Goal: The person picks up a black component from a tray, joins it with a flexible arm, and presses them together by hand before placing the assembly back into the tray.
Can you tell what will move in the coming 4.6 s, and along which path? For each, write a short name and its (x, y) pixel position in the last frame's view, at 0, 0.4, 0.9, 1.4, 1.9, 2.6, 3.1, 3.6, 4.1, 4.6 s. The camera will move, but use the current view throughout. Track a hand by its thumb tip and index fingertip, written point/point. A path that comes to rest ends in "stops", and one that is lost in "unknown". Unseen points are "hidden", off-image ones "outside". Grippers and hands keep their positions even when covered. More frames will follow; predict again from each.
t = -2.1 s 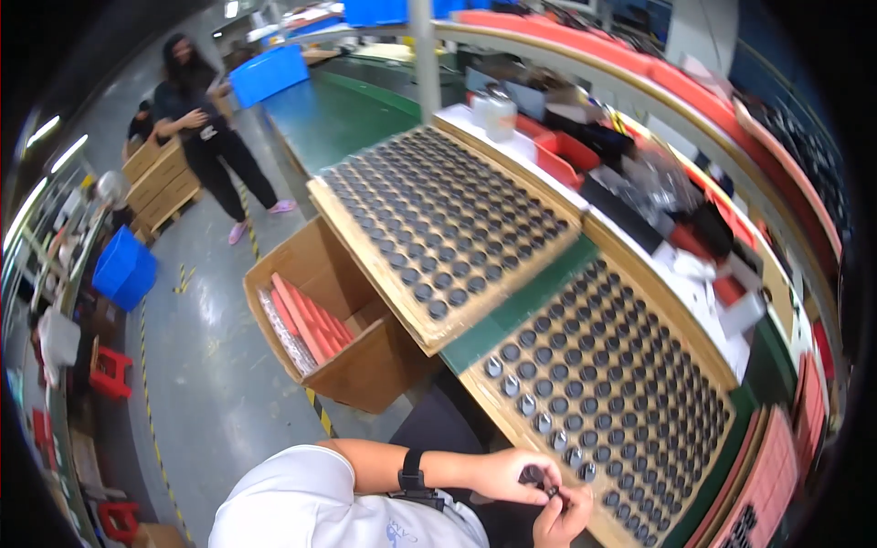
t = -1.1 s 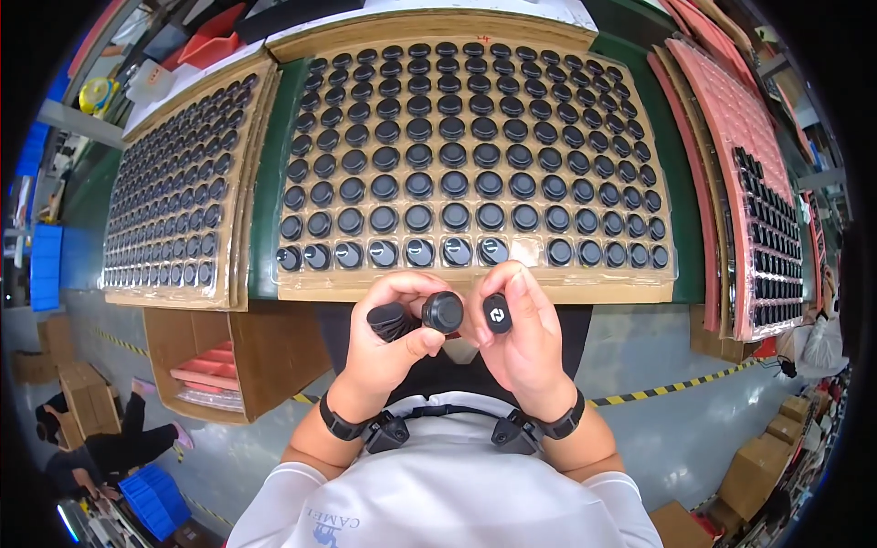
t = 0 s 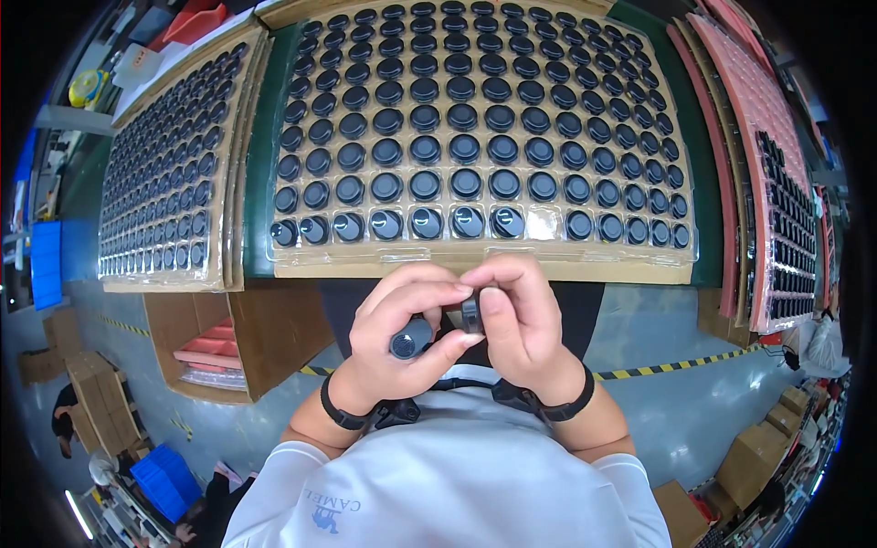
round black cap: (469, 314) (466, 311) (465, 314) (465, 310) (550, 223) (544, 231) (545, 231) (543, 243) (524, 238) (524, 238)
short black flexible arm: (492, 306) (485, 308) (484, 311) (481, 311) (566, 225) (542, 227) (541, 228) (539, 239) (522, 236) (522, 236)
bunch of black flexible arms: (410, 340) (407, 338) (405, 337) (408, 324) (430, 320) hidden hidden hidden hidden hidden
left hand: (467, 332)/(462, 287) (468, 334)/(462, 290) (466, 334)/(461, 291) (467, 335)/(458, 284) (467, 340)/(461, 324) (471, 285)/(465, 316) (464, 311)/(459, 329) (347, 327)/(355, 344) (391, 330)/(396, 342) (356, 351)/(365, 364)
right hand: (495, 286)/(478, 272) (514, 281)/(490, 273) (516, 293)/(495, 271) (480, 333)/(488, 294) (563, 235)/(574, 214) (555, 225)/(567, 214) (552, 237)/(560, 215) (556, 261)/(565, 236) (587, 302)/(595, 282) (585, 334)/(590, 318)

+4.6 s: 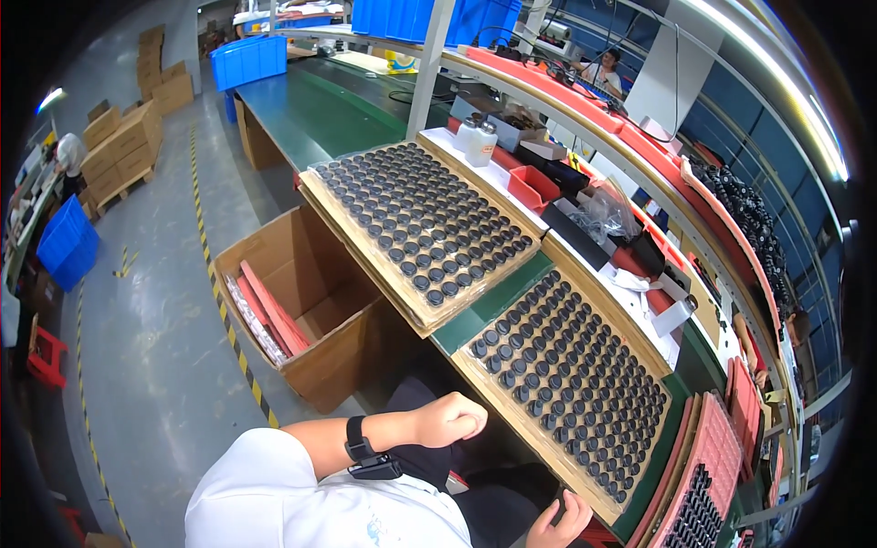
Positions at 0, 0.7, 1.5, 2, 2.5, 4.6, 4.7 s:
round black cap: (573, 447) (573, 447) (573, 447) (573, 447) (573, 447) (545, 468) (545, 467)
bunch of black flexible arms: hidden (424, 29) hidden hidden hidden (523, 451) (524, 451)
left hand: (473, 425)/(465, 435) (425, 11)/(434, 3) (516, 420)/(506, 432) (541, 456)/(520, 472) (544, 463)/(521, 475) (538, 473)/(550, 460) (537, 473)/(551, 461)

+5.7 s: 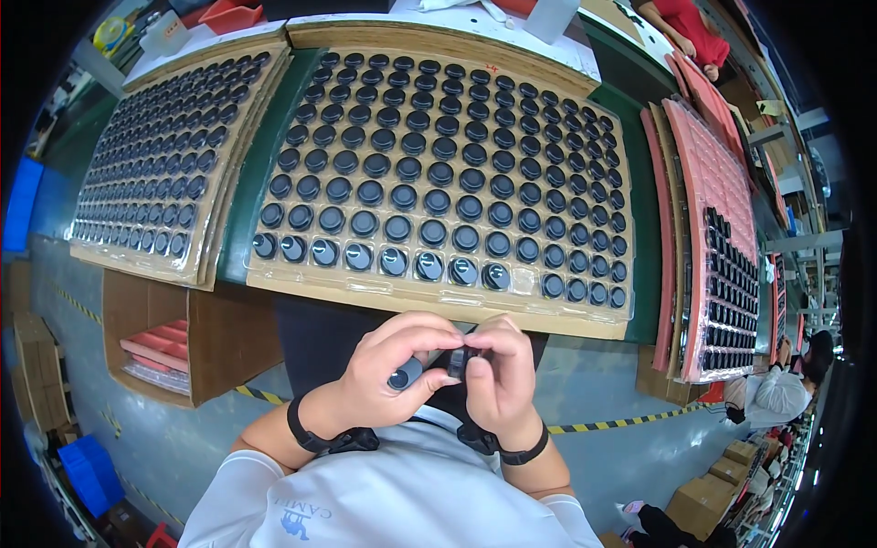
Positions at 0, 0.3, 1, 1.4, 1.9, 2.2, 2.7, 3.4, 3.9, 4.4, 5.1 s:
round black cap: (456, 362) (454, 361) (453, 359) (453, 356) (452, 352) (453, 351) (528, 284) stops
round black cap: (552, 285) (552, 285) (552, 285) (552, 285) (552, 285) (552, 285) (552, 285) (552, 285) (555, 287) (469, 348) (455, 345)
short black flexible arm: (470, 358) (469, 354) (469, 350) (468, 352) (468, 350) (467, 352) (539, 288) (526, 281) stops
bunch of black flexible arms: (404, 374) (403, 374) (404, 373) (403, 370) (400, 365) (403, 359) (416, 352) (430, 355) (432, 357) (416, 352) (402, 348)
left hand: (450, 373)/(452, 341) (448, 373)/(454, 341) (448, 372)/(455, 340) (448, 370)/(454, 338) (450, 372)/(451, 330) (455, 380)/(455, 327) (389, 330)/(449, 334) (412, 334)/(461, 299) (432, 331)/(470, 327) (457, 368)/(468, 323) (454, 369)/(456, 326)
right hand: (467, 359)/(477, 331) (480, 358)/(481, 332) (467, 352)/(466, 331) (486, 360)/(487, 329) (460, 366)/(479, 326) (457, 365)/(474, 338) (534, 296)/(547, 276) (449, 357)/(449, 338) (558, 298)/(572, 283) (479, 362)/(489, 336) (544, 333)/(508, 314)

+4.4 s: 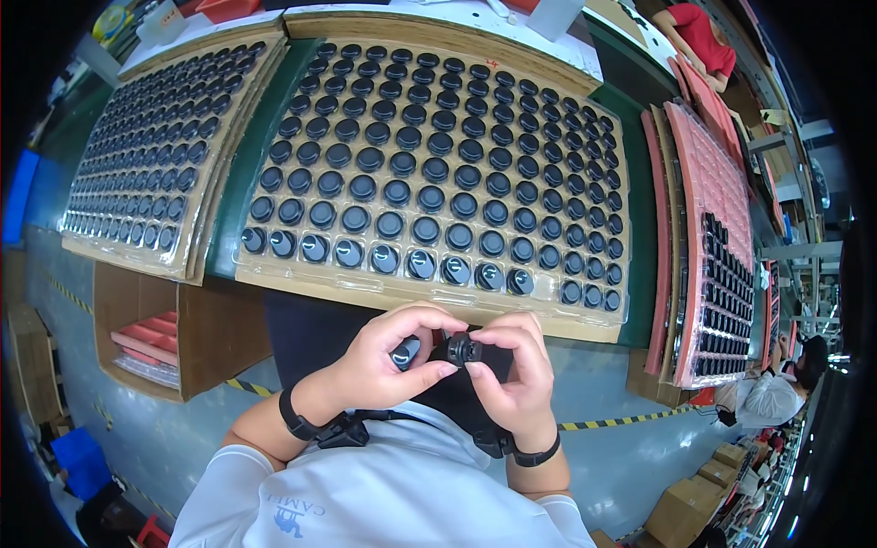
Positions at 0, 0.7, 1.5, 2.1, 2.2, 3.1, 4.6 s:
round black cap: (459, 349) (442, 348) (448, 365) (448, 366) (446, 364) (445, 355) (547, 288)
short black flexible arm: hidden (511, 340) (472, 360) (468, 361) (475, 360) (461, 357) (548, 288)
bunch of black flexible arms: (406, 352) (391, 348) (399, 373) (396, 373) (395, 373) (392, 357) (415, 362)
left hand: (446, 370)/(459, 324) (443, 370)/(446, 327) (447, 377)/(454, 343) (446, 378)/(452, 344) (445, 376)/(450, 341) (444, 379)/(443, 325) (399, 341)/(454, 303)
right hand: (470, 364)/(480, 338) (537, 336)/(500, 316) (497, 357)/(492, 329) (479, 360)/(478, 329) (483, 357)/(480, 328) (448, 376)/(469, 337) (464, 358)/(472, 331)

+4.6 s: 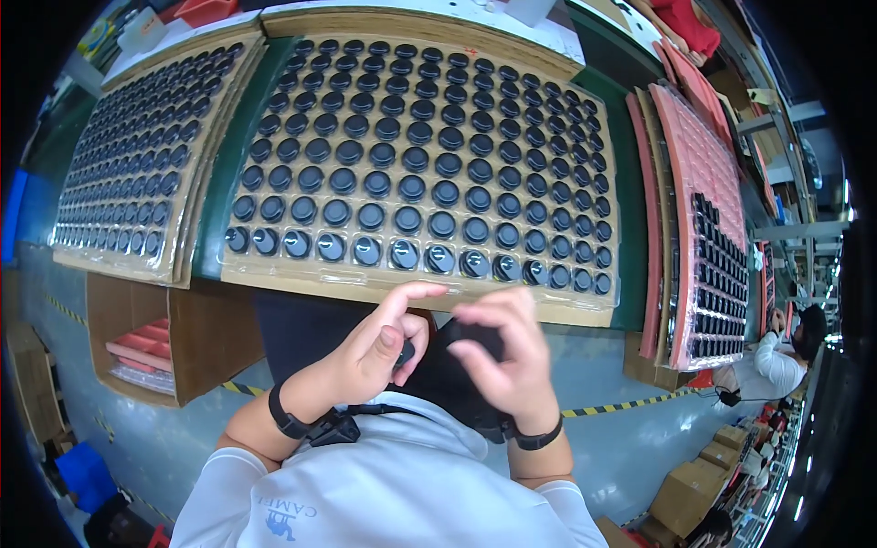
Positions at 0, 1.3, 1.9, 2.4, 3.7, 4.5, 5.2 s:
round black cap: (559, 277) (435, 336) (443, 358) (441, 359) (559, 280) (571, 274) (571, 274)
round black cap: (582, 279) (582, 279) (582, 279) (582, 279) (582, 279) (582, 279) (550, 291)
short black flexible arm: hidden (497, 336) (457, 353) (455, 350) (566, 282) (573, 273) (573, 273)
bunch of black flexible arms: (403, 353) (382, 340) (393, 371) (391, 371) hidden hidden hidden
left hand: (384, 331)/(442, 292) (432, 359)/(441, 316) (432, 363)/(446, 336) (434, 365)/(445, 336) (412, 351)/(435, 309) (409, 355)/(431, 281) (403, 353)/(440, 311)
right hand: (454, 348)/(461, 320) (513, 338)/(493, 313) (463, 355)/(469, 326) (470, 357)/(475, 328) (554, 296)/(570, 280) (411, 380)/(408, 356) (545, 304)/(557, 284)

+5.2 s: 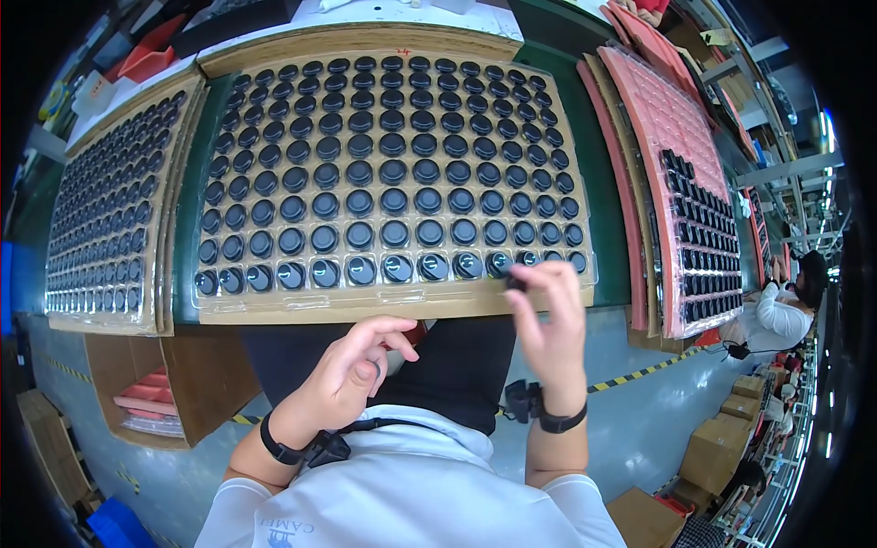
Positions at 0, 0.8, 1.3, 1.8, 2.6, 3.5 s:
round black cap: (518, 281) (410, 347) (406, 359) (395, 356) (398, 363) (388, 359)
short black flexible arm: hidden hidden hidden (441, 347) (417, 359) (408, 358)
bunch of black flexible arms: hidden hidden (371, 374) (348, 371) (350, 379) (342, 377)
left hand: (364, 371)/(406, 320) (410, 374)/(410, 349) (412, 377)/(404, 336) (400, 373)/(393, 332) (399, 374)/(393, 335) (390, 375)/(381, 332)
right hand: (514, 295)/(522, 273) (418, 369)/(416, 337) (422, 365)/(423, 335) (449, 350)/(439, 318) (414, 359)/(411, 333) (397, 383)/(406, 332)

